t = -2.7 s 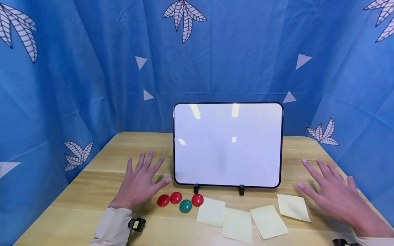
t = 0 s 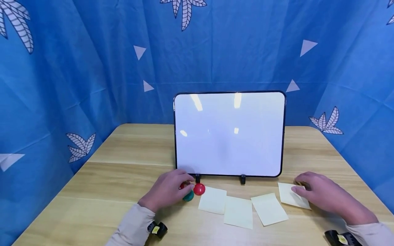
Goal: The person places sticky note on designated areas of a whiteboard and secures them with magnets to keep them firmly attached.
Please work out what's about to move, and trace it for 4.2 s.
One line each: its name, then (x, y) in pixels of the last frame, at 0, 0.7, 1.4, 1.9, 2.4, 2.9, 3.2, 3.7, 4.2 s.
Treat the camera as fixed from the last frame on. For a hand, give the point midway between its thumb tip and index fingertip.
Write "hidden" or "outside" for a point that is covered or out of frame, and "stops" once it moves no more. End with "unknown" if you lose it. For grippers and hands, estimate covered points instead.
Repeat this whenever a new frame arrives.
pale yellow sticky note: (294, 195) (294, 194) (294, 194) (293, 192) (295, 188) (295, 187) (295, 186) (292, 183) (295, 177)
left hand: (191, 186) (196, 188) (195, 192) stops
right hand: (291, 187) (293, 190) (294, 188) (293, 186) (291, 177) (291, 178) (291, 176) (290, 173) (297, 171)

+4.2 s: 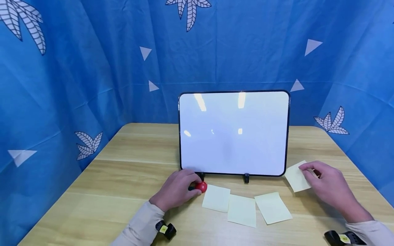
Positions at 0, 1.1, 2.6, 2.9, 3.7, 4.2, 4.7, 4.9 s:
pale yellow sticky note: (299, 176) (302, 171) (283, 144) (279, 142) (274, 136) stops
right hand: (301, 170) (306, 164) (289, 138) (286, 134) (283, 131) (283, 127) stops

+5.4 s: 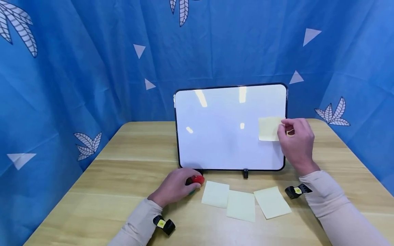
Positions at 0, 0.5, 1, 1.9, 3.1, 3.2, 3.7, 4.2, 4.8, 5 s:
round red magnet: (198, 180) (201, 169) (218, 156) (232, 144) (243, 137) (243, 136) (252, 132) (255, 125) (266, 123) (268, 123)
left hand: (199, 183) (202, 169) (217, 153) (230, 143) (242, 135) (242, 135) (250, 131) (251, 124) (262, 121) (264, 121)

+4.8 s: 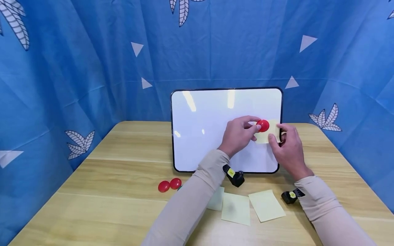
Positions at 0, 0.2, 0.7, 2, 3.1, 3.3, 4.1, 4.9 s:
right hand: (273, 131) (274, 131) (274, 131) (275, 137) stops

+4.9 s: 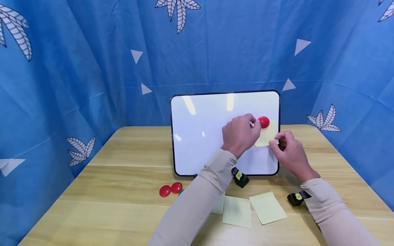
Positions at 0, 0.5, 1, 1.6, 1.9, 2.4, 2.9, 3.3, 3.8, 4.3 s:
left hand: (255, 124) (247, 143) (228, 162) (211, 171) (200, 171) (188, 173) (181, 177) (174, 178) (168, 183) (166, 185)
right hand: (272, 141) (274, 141) (279, 140) (278, 149) (272, 158) (267, 177) (266, 187) (266, 189) (268, 193) (269, 195)

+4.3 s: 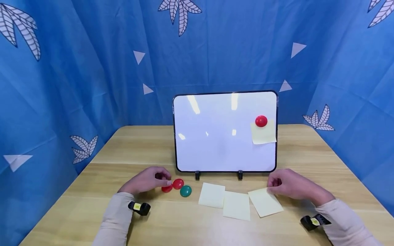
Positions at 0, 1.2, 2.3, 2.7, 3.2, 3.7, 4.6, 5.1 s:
pale yellow sticky note: (265, 202) (266, 194) (264, 186) (260, 182) (262, 175) (259, 166) (252, 151) (248, 143)
round red magnet: (166, 187) (168, 184) (168, 177) (168, 176) (169, 174) (168, 175) (166, 175) (165, 179)
right hand: (266, 190) (272, 185) (267, 177) (266, 176) (266, 172) (263, 162) (257, 146) (254, 141)

